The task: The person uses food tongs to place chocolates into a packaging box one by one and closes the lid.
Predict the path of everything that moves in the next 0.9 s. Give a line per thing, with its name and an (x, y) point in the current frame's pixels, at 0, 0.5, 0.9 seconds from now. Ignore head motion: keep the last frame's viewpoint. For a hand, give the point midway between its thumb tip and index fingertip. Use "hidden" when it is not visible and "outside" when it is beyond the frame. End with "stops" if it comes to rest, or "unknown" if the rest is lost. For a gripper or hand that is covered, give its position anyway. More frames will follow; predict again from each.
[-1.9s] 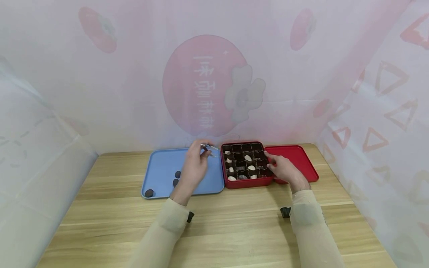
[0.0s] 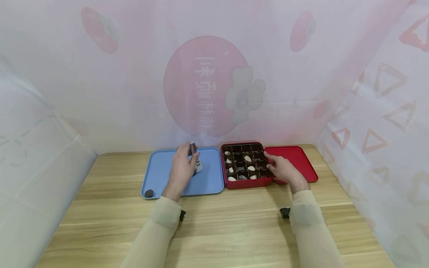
small food tongs: (196, 156) (204, 150) hidden
white chocolate: (198, 168) (211, 160) hidden
left hand: (193, 151) (198, 143) unknown

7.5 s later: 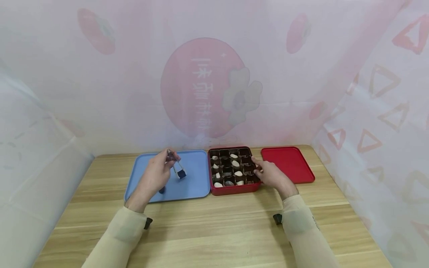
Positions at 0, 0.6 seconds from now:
small food tongs: (176, 164) (194, 159)
square dark chocolate: (182, 174) (201, 170)
left hand: (170, 159) (188, 155)

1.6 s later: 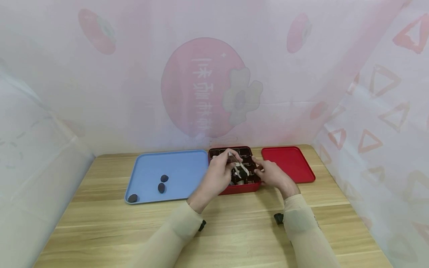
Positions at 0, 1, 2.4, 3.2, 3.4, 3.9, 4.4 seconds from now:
small food tongs: (239, 165) (226, 163) (158, 174) (153, 180) (152, 180) (160, 174) (181, 165)
oval dark chocolate: (162, 188) (162, 188) (162, 188) (159, 189) (158, 189) (168, 183) (189, 175)
left hand: (232, 161) (218, 159) (154, 169) (148, 176) (147, 176) (155, 170) (175, 162)

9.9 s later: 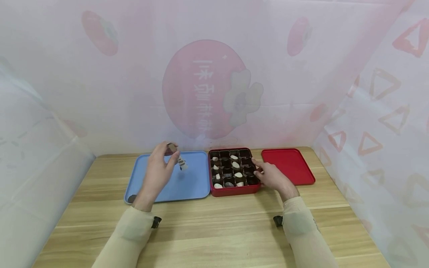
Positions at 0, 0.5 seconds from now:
small food tongs: (178, 158) (201, 152)
round dark chocolate: (182, 167) (204, 162)
left hand: (173, 150) (195, 145)

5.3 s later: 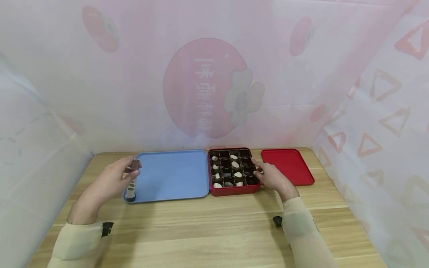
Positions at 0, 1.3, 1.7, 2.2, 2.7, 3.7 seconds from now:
small food tongs: (133, 182) (133, 181) (139, 177) (133, 182) (135, 180) (174, 152)
ridged brown chocolate: (131, 198) (133, 198) (134, 197) (133, 197) (136, 193) (183, 159)
left hand: (135, 171) (135, 172) (138, 169) (136, 172) (135, 170) (166, 148)

